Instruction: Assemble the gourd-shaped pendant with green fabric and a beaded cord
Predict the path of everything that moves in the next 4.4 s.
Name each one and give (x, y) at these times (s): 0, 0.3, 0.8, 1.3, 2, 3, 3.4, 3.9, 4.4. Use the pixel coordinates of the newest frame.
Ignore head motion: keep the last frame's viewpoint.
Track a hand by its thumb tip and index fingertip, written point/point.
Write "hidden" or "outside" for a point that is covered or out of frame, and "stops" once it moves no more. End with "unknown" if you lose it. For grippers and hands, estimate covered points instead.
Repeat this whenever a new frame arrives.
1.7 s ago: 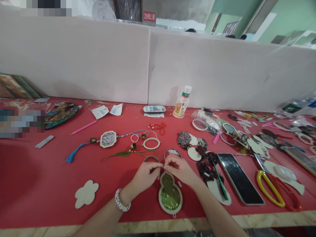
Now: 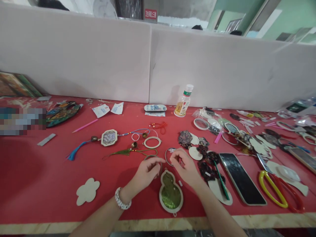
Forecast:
thin roll of double-sided tape: (152, 165) (152, 165) (152, 165) (152, 165) (152, 164) (159, 157) (155, 157) stops
left hand: (161, 166)/(166, 165) (162, 179)/(161, 185) (163, 182)/(160, 187) (164, 181)/(159, 186) (155, 177)/(153, 175) (163, 169)/(166, 160) (162, 166)/(163, 163) (160, 164)/(163, 162) (159, 165)/(160, 168)
right hand: (173, 161)/(173, 162) (169, 175)/(169, 176) (170, 175)/(169, 174) (172, 172)/(170, 171) (171, 165)/(165, 163) (167, 160)/(163, 156) (169, 163)/(161, 158) (166, 165)/(160, 156) (165, 165)/(165, 166)

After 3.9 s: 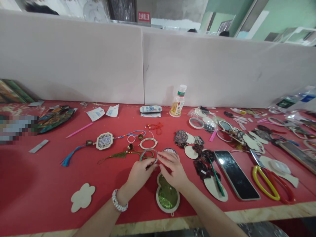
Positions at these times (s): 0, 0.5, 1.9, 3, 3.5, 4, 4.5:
thin roll of double-sided tape: (149, 158) (150, 158) (151, 161) (138, 152) stops
small white tape strip: hidden hidden hidden (162, 151) (156, 163) (160, 161) (160, 167)
left hand: (156, 165)/(159, 163) (155, 166)/(156, 169) (156, 167)/(154, 171) (150, 159)/(152, 158) (154, 159)/(152, 166) (155, 161)/(153, 167) (158, 165)/(156, 172)
right hand: (162, 165)/(155, 157) (161, 165)/(161, 166) (159, 165)/(159, 167) (164, 166)/(160, 164) (163, 171)/(160, 177) (165, 160)/(163, 158) (236, 159)/(232, 163)

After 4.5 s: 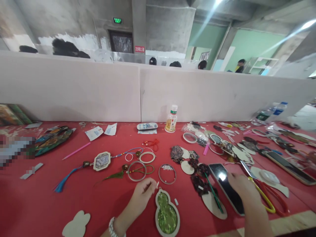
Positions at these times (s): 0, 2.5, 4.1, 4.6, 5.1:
right hand: (228, 171)/(225, 175) (209, 169)/(210, 167) (256, 203)/(250, 197) (238, 177)/(233, 174) (235, 173)/(231, 172)

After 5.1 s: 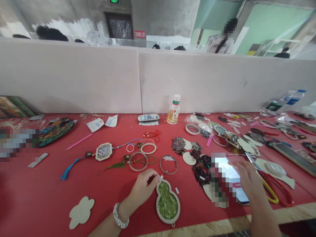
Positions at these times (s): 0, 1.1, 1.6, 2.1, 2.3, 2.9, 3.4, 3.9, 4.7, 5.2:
right hand: (239, 165)/(235, 164) (249, 169)/(243, 169) unknown

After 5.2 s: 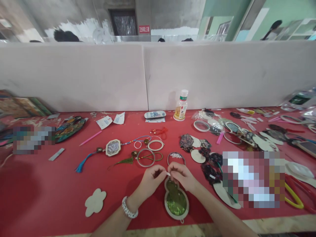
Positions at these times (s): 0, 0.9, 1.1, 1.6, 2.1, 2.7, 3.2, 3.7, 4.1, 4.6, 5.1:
right hand: (169, 170)/(170, 175) (167, 172)/(170, 175) (167, 172)/(170, 176) (167, 170)/(170, 175) (168, 169)/(170, 175) (169, 171)/(171, 175) (169, 170)/(170, 174) (168, 169)/(167, 172) (168, 170)/(166, 169) stops

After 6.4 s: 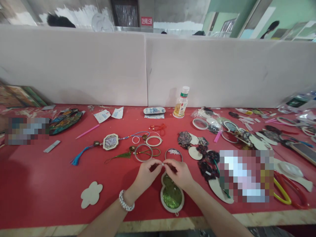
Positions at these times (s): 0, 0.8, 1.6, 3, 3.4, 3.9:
small white tape strip: (163, 164) (164, 166) (164, 167) stops
left hand: (161, 166)/(164, 166) (161, 167)/(164, 168) (162, 168)/(164, 170) (164, 170)/(166, 166) stops
right hand: (166, 166)/(163, 164) (166, 166)/(164, 167) (167, 168)/(165, 170) (167, 167)/(168, 170) stops

